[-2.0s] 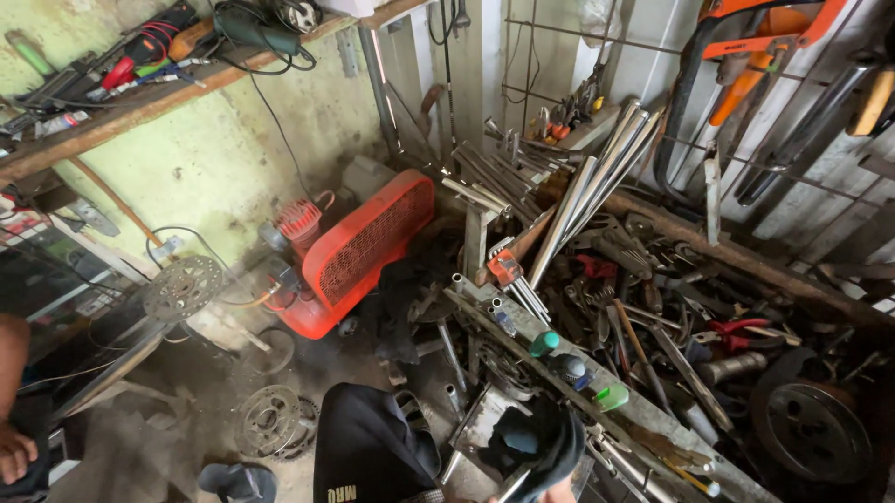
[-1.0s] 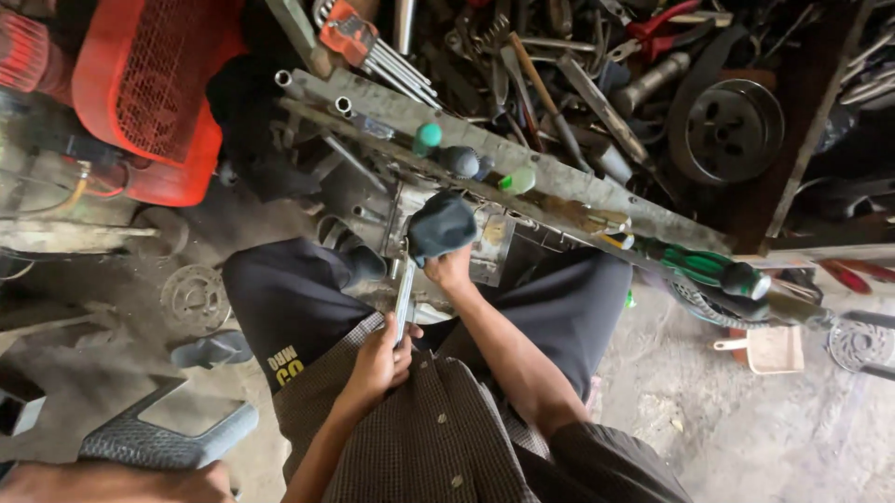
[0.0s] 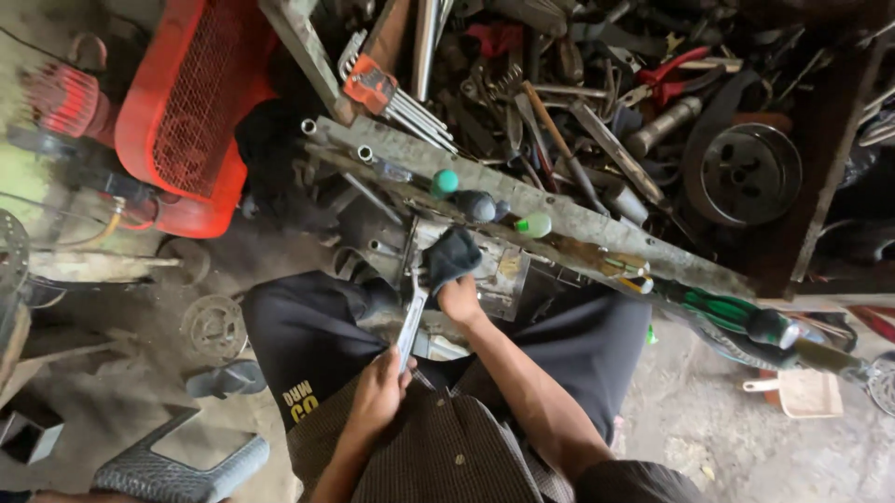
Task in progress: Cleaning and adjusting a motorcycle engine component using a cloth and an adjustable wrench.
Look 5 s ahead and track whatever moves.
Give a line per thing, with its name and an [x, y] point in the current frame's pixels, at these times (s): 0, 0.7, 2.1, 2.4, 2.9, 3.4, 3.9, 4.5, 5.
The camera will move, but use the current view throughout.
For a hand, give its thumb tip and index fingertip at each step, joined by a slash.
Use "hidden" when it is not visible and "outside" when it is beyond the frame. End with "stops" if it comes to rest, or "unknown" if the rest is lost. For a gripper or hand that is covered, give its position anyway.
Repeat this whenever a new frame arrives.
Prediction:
silver adjustable wrench: [413, 317] [417, 306] [402, 296] [414, 295] [410, 288] [421, 299] [413, 290] [406, 295] [406, 294]
dark blue-grey cloth: [450, 257] [446, 258] [425, 281] [433, 279] [414, 285] [429, 280] [410, 294] [406, 289] [402, 297]
left hand: [395, 351]/[415, 364] [403, 336]/[417, 355] [393, 326]/[412, 343] [397, 327]/[415, 344] [400, 323]/[415, 338] [392, 334]/[420, 341] [389, 332]/[415, 353] stops
right hand: [438, 260]/[431, 255] [456, 256]/[435, 270] [420, 300]/[412, 301] [427, 276]/[418, 280] [418, 286]/[408, 294] [440, 264]/[427, 271] [419, 287]/[411, 294] [413, 296]/[404, 303] [412, 296]/[400, 302]

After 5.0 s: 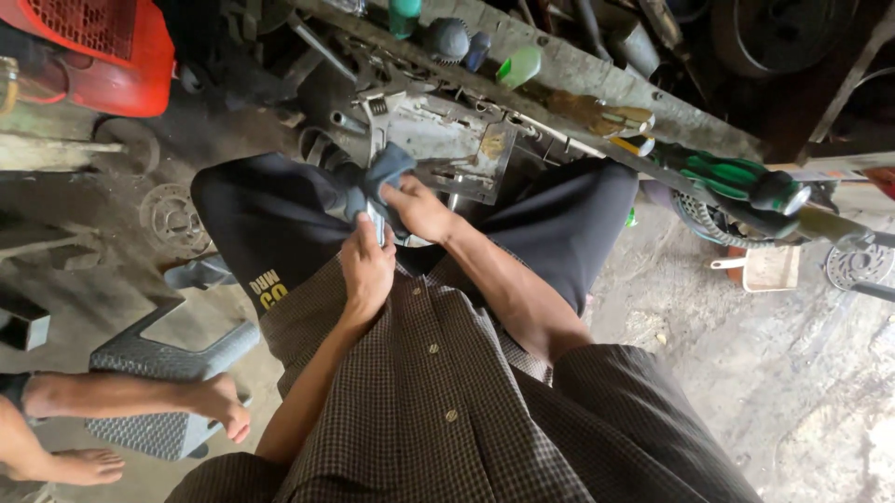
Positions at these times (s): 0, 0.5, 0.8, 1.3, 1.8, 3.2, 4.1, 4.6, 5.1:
silver adjustable wrench: [376, 179] [416, 184] [397, 169] [408, 184] [382, 206] [369, 225] [353, 214] [382, 213] [398, 202]
dark blue-grey cloth: [373, 183] [409, 148] [389, 166] [399, 157] [404, 141] [390, 178] [408, 154] [374, 173] [384, 171]
left hand: [366, 218]/[394, 240] [383, 218]/[404, 245] [385, 217]/[390, 242] [386, 230]/[394, 263] [353, 250]/[367, 287] [316, 272]/[328, 303] [310, 277]/[328, 307] [347, 275]/[373, 306] [353, 269]/[384, 301]
right hand: [384, 182]/[372, 189] [429, 128]/[389, 133] [402, 152]/[386, 168] [414, 132]/[388, 161] [428, 128]/[393, 135] [416, 125]/[372, 153] [422, 123]/[391, 131] [390, 168]/[376, 162] [389, 170]/[371, 168]

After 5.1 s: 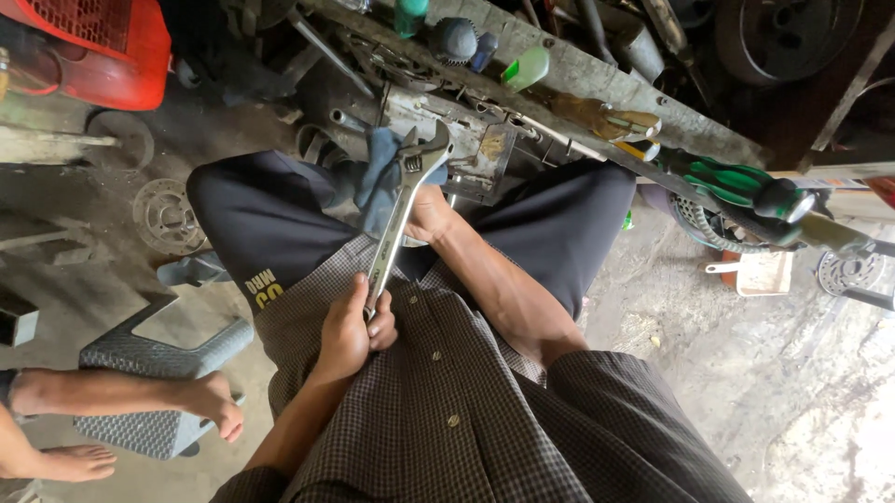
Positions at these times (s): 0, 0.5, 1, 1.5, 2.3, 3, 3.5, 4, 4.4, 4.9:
silver adjustable wrench: [400, 210] [373, 197] [370, 200] [332, 218] [397, 229] [374, 217] [380, 216] [363, 216] [336, 207] [396, 218]
dark blue-grey cloth: [386, 179] [387, 186] [401, 188] [404, 169] [412, 160] [418, 149] [423, 144] [412, 153] [415, 151] [405, 159]
left hand: [354, 274]/[384, 307] [347, 273]/[345, 306] [349, 282]/[341, 308] [331, 305]/[319, 324] [362, 289]/[360, 321] [343, 281]/[358, 311] [348, 273]/[356, 309] [343, 272]/[345, 285] [326, 265]/[329, 279] [378, 276]/[382, 286]
right hand: [392, 178]/[374, 175] [395, 173]/[380, 176] [398, 165]/[377, 169] [416, 149]/[392, 154] [428, 137]/[407, 144] [449, 135]/[410, 133] [456, 140]/[420, 132] [434, 146]/[399, 143] [439, 151]/[404, 138] [428, 144]/[413, 142]

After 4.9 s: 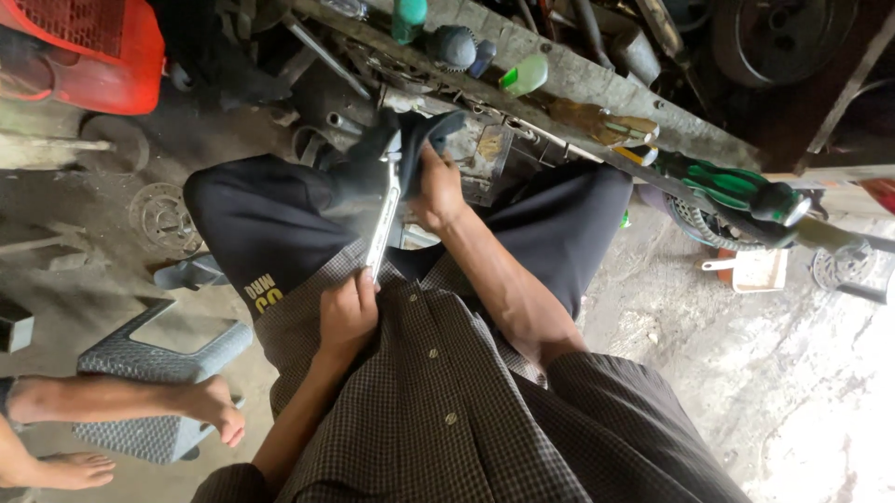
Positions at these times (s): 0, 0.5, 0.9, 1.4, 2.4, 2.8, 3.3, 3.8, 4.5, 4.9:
silver adjustable wrench: [386, 215] [388, 220] [378, 203] [373, 166] [284, 136] [269, 152] [277, 149] [275, 155] [321, 157] [325, 157]
dark blue-grey cloth: [394, 155] [384, 183] [371, 190] [378, 181] [404, 184] [384, 178] [351, 154] [354, 175] [360, 181] [407, 171]
left hand: [368, 274]/[373, 284] [367, 253]/[382, 283] [369, 260]/[366, 293] [331, 242]/[354, 249] [231, 118]/[264, 104] [215, 134]/[243, 115] [234, 137]/[263, 126] [219, 144]/[249, 136] [257, 140]/[284, 144] [263, 128]/[291, 136]
right hand: [417, 140]/[402, 138] [398, 154]/[378, 168] [385, 165]/[373, 185] [376, 171]/[368, 185] [405, 189]/[420, 193] [415, 139]/[377, 139] [340, 165]/[342, 165] [349, 170]/[341, 172] [361, 203]/[361, 209] [413, 176]/[403, 181]

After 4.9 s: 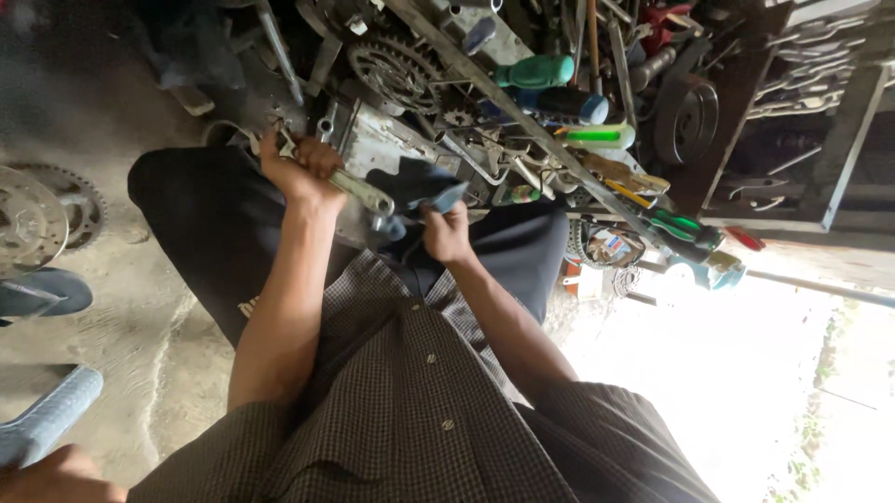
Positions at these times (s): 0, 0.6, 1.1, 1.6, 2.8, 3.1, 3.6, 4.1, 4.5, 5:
silver adjustable wrench: [329, 170] [363, 172] [386, 222] [369, 232] [383, 254] [370, 252] [370, 259] [361, 214] [400, 256] [368, 216]
dark blue-grey cloth: [417, 198] [413, 158] [378, 183] [416, 160] [415, 182] [420, 184] [415, 184] [417, 179] [401, 185] [417, 179]
left hand: [261, 127]/[295, 142] [409, 174]/[395, 157] [430, 227]/[432, 212] [407, 238]/[407, 227] [425, 248]/[423, 227] [411, 255]/[410, 238] [409, 260]/[405, 249] [391, 215]/[381, 200] [433, 244]/[434, 231] [383, 184]/[395, 174]
right hand: [421, 203]/[412, 206] [412, 185]/[402, 173] [392, 196]/[383, 187] [440, 153]/[416, 136] [414, 182]/[396, 171] [445, 167]/[408, 155] [461, 163]/[426, 158] [442, 172]/[427, 165] [439, 192]/[429, 153] [416, 172]/[401, 148]

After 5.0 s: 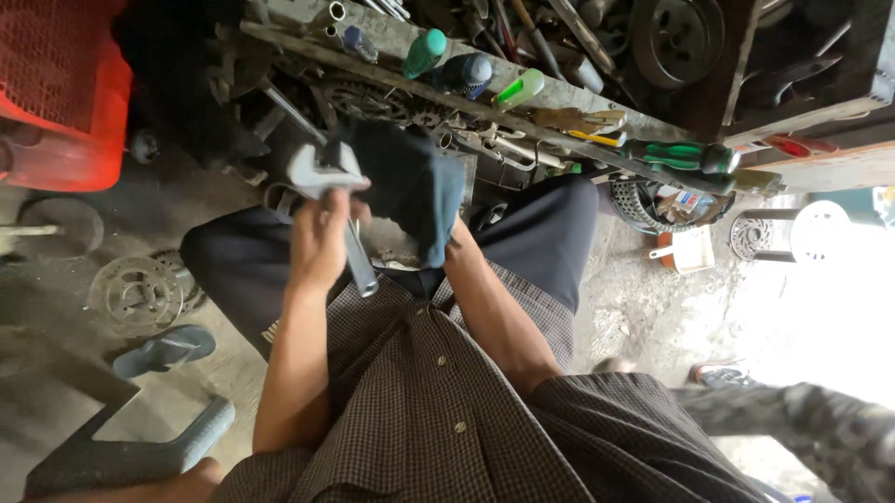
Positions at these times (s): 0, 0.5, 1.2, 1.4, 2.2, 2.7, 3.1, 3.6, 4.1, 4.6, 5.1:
silver adjustable wrench: [345, 231] [359, 208] [365, 214] [359, 215] [364, 220] [361, 220] [354, 218] [362, 217] [338, 202] [331, 210] [351, 206]
dark blue-grey cloth: [406, 184] [383, 232] [379, 230] [375, 225] [374, 239] [381, 231] [371, 237] [415, 253] [393, 252] [406, 246] [426, 234]
left hand: [347, 198]/[363, 185] [326, 162]/[337, 129] [358, 166]/[369, 168] [354, 167]/[359, 183] [335, 160]/[345, 186] [355, 150]/[349, 185] [334, 138]/[318, 175] [307, 130]/[291, 165] [337, 198]/[364, 191] [305, 200]/[339, 194] [386, 218]/[376, 190]
right hand: [399, 178]/[384, 159] [378, 222]/[367, 219] [363, 226]/[350, 208] [360, 226]/[356, 211] [372, 225]/[358, 213] [382, 232]/[381, 228] [378, 234]/[374, 229] [421, 245]/[417, 246] [391, 236]/[383, 247] [409, 231]/[396, 227] [435, 212]/[417, 213]

